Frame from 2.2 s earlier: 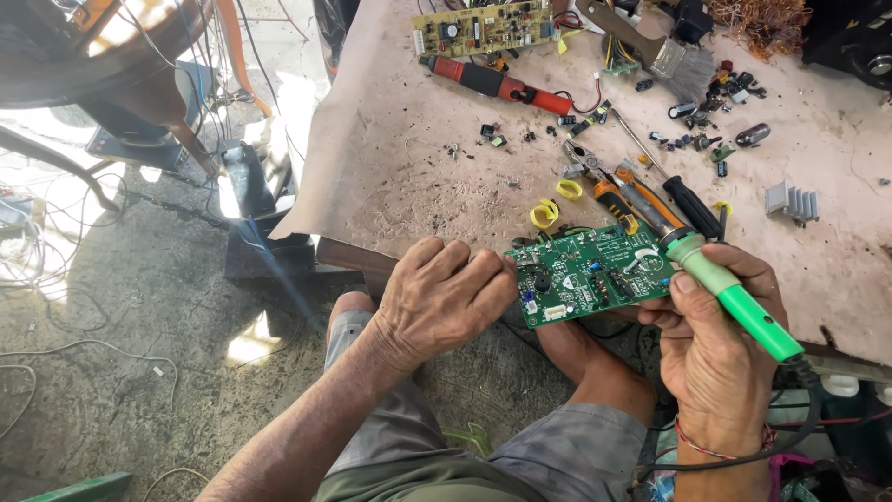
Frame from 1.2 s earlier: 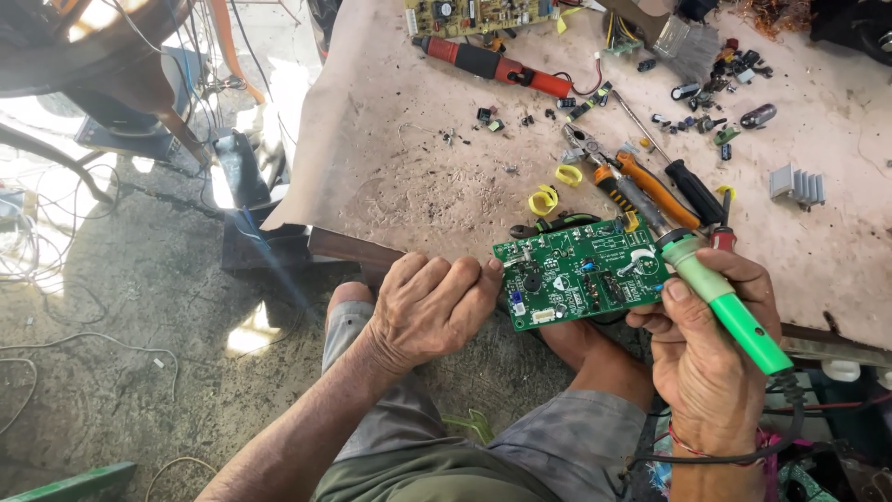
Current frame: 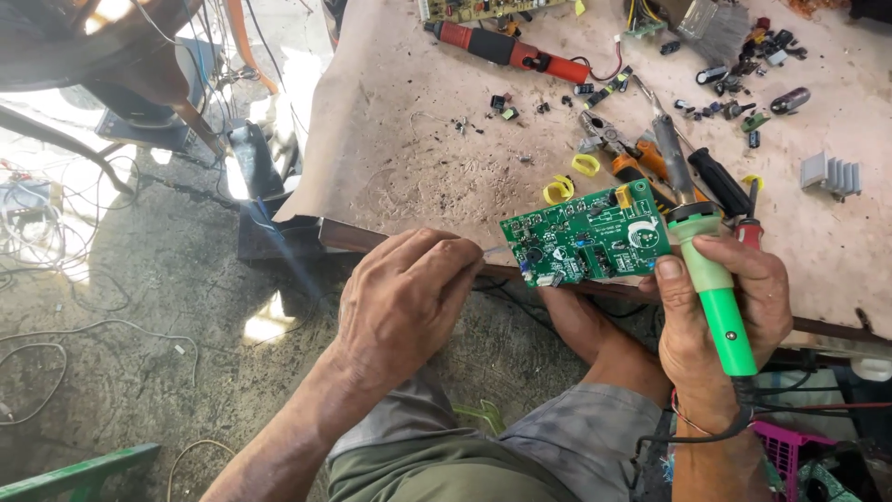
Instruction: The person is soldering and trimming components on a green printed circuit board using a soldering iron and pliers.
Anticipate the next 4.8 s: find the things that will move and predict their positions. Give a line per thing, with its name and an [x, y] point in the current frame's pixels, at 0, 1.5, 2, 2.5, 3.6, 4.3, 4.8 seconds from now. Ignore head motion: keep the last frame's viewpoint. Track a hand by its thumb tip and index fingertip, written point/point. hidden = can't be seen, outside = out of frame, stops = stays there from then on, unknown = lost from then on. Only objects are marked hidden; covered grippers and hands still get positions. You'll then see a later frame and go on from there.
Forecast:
green printed circuit board: [585, 237] [539, 213] [538, 206] [528, 191] [535, 188] [531, 189] [525, 192]
green soldering iron: [701, 251] [628, 227] [614, 213] [592, 187] [599, 182] [594, 181] [584, 190]
left hand: [482, 263]/[478, 254] [480, 240]/[477, 228] [490, 208]/[482, 201] [485, 192]/[471, 207] [492, 195]/[482, 153] [494, 177]/[482, 157] [485, 185]/[483, 186]
right hand: [667, 262]/[704, 250] [597, 237]/[623, 233] [588, 223]/[610, 216] [563, 202]/[579, 187] [571, 196]/[588, 175] [568, 196]/[584, 178] [555, 205]/[576, 185]

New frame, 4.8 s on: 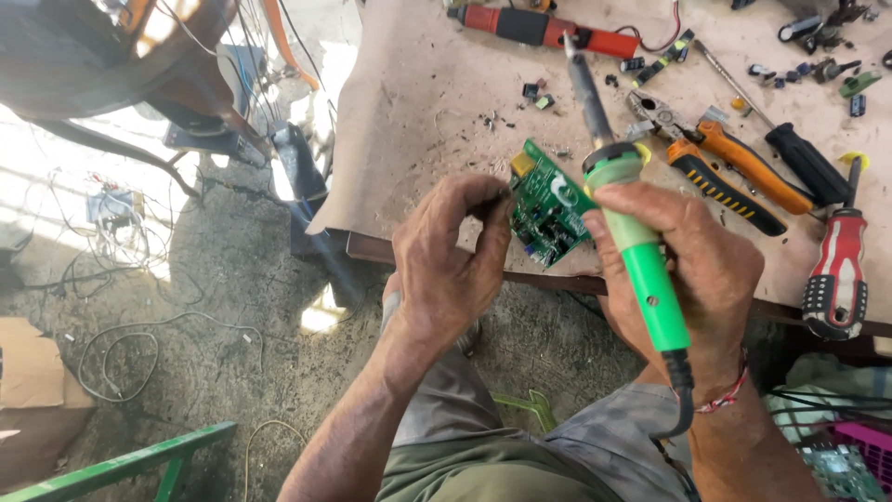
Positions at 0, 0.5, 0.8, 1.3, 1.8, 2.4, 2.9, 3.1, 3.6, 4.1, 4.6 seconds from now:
green soldering iron: [622, 199] [634, 188] [665, 165] [667, 153] [624, 146] [593, 154] [596, 154] [596, 155] [600, 154] [610, 147] [621, 130]
thin metal tweezers: hidden [492, 221] [468, 227] [454, 250] [472, 236] [480, 229] [486, 224] [488, 226] [491, 225] hidden hidden
left hand: [507, 198]/[505, 200] [482, 229]/[475, 222] [466, 234]/[450, 225] [452, 257]/[445, 249] [444, 264]/[462, 240] [463, 252]/[457, 252] [461, 242]/[460, 259] [469, 247]/[466, 252] [474, 260]/[484, 235] [539, 279]/[486, 231] [493, 250]/[482, 241]
right hand: [588, 216]/[611, 196] [604, 208]/[626, 184] [635, 172]/[662, 150] [637, 173]/[658, 146] [599, 169]/[610, 142] [577, 181]/[581, 153] [580, 181]/[587, 153] [580, 183]/[585, 151] [579, 177]/[586, 150] [589, 167]/[601, 134] [598, 151]/[606, 118]

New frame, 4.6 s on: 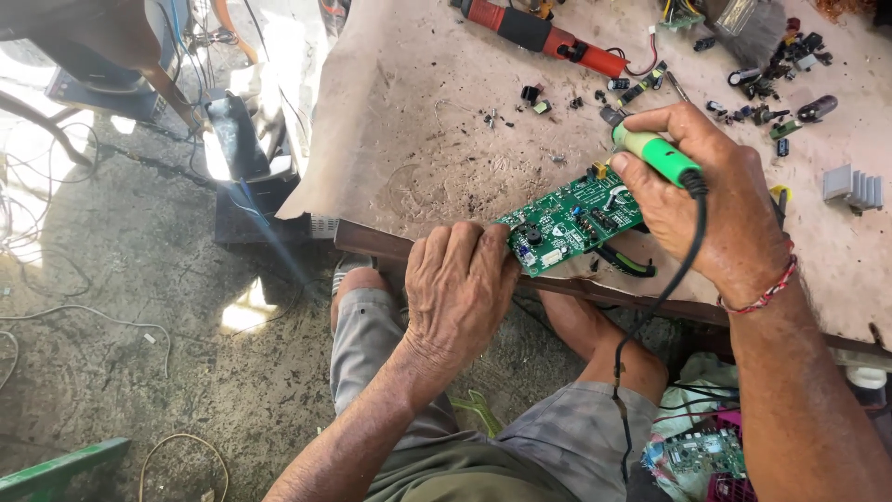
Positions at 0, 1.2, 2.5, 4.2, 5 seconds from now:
green printed circuit board: [573, 219] [510, 226] [493, 232] stops
green soldering iron: [641, 144] [645, 398] [595, 412] [588, 378] [577, 396]
left hand: [505, 251]/[498, 242] [465, 264]/[449, 291] [457, 290]/[452, 310] [453, 292]/[454, 306] [459, 288]/[441, 331]
right hand: [618, 162]/[626, 130] [658, 411]/[633, 376] [595, 447]/[610, 410] [624, 495]/[626, 461] [568, 426]/[577, 402]

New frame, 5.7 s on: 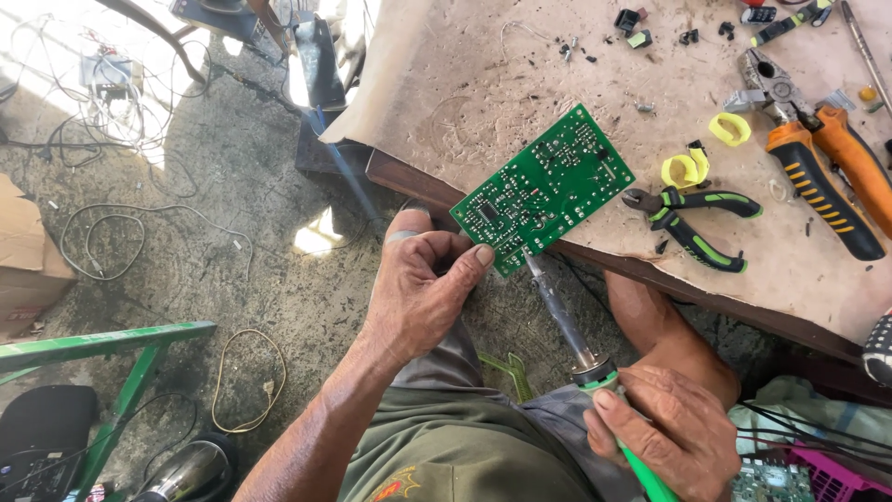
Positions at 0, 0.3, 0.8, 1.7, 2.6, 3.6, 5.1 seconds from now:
green soldering iron: [601, 388] [588, 384] [611, 368] [610, 374] [611, 388] [605, 393] [604, 392]
left hand: [490, 248]/[458, 291] [489, 249]/[471, 285] [488, 248]/[461, 287] [489, 250]/[457, 296] [488, 248]/[474, 277] [489, 247]/[468, 290] [487, 248]/[472, 285]
right hand: [584, 416]/[598, 394] [575, 409]/[583, 388] [603, 395]/[624, 370] [600, 406]/[609, 378] [601, 421]/[614, 390] [590, 421]/[604, 397] [592, 427]/[609, 397]

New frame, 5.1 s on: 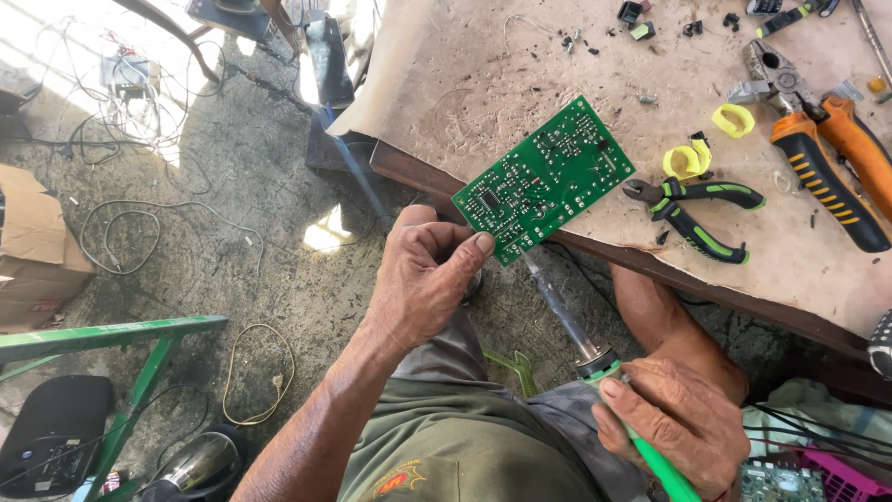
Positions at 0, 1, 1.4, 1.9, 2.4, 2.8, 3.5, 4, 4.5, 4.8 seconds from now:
green printed circuit board: [542, 180] [545, 183] [545, 181] [543, 182] [549, 183] [551, 182] [596, 179] [598, 197] [574, 223] [577, 238]
green soldering iron: [605, 379] [599, 377] [602, 376] [626, 361] [633, 358] [654, 375] [714, 385] [884, 222] [774, 142] [782, 184]
left hand: [490, 237]/[475, 274] [491, 238]/[482, 271] [491, 238]/[482, 272] [489, 238]/[480, 272] [490, 238]/[481, 271] [494, 237]/[482, 279] [518, 238]/[520, 265] [508, 262]/[512, 287] [499, 283]/[464, 301] [507, 297]/[460, 319]
right hand: [592, 414]/[609, 383] [588, 412]/[591, 388] [585, 414]/[599, 387] [625, 390]/[640, 366] [636, 393]/[648, 360] [639, 421]/[665, 381] [693, 442]/[703, 390] [738, 270]/[850, 240] [679, 179]/[759, 119] [693, 213]/[773, 182]

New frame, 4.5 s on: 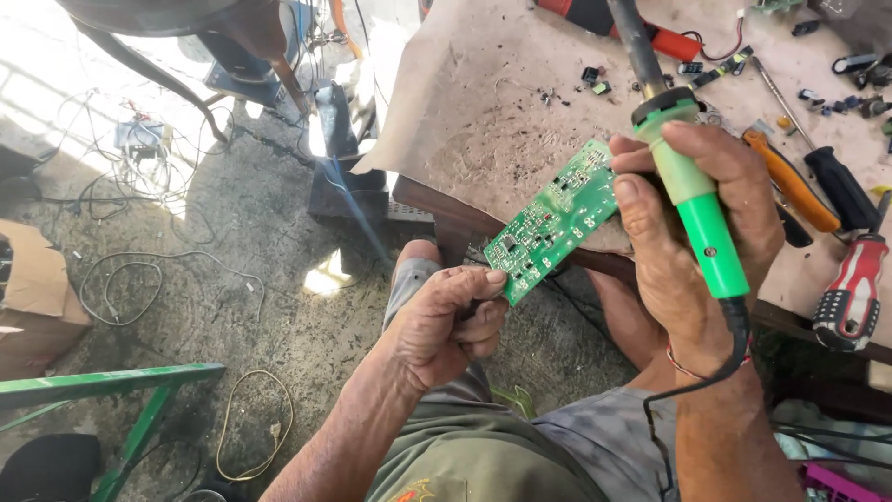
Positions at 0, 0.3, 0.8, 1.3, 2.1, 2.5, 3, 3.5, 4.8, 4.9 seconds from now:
green printed circuit board: [557, 222] [560, 233] [557, 200] [529, 204] [529, 208] [527, 209] [526, 210] [526, 209] [584, 160] [590, 157]
green soldering iron: [677, 151] [690, 179] [667, 164] [600, 174] [618, 384] [608, 379] [604, 381] [594, 374] [645, 163] [659, 159]
thin metal tweezers: hidden hidden [501, 262] [472, 253] [482, 263] [482, 263] [481, 266] [482, 265] [533, 213] [533, 213]
left hand: [502, 281]/[474, 298] [510, 289]/[472, 311] [501, 256]/[515, 265] [483, 247]/[469, 284] [480, 265]/[469, 289] [481, 267]/[467, 292] [480, 268]/[466, 295] [480, 270]/[466, 294] [540, 226]/[529, 218] [551, 226]/[539, 214]
right hand: [624, 180]/[665, 136] [639, 205]/[683, 177] [627, 187]/[657, 160] [578, 204]/[586, 171] [624, 404]/[636, 378] [612, 402]/[624, 374] [604, 407]/[614, 378] [593, 402]/[598, 375] [620, 186]/[644, 158] [632, 182]/[657, 152]

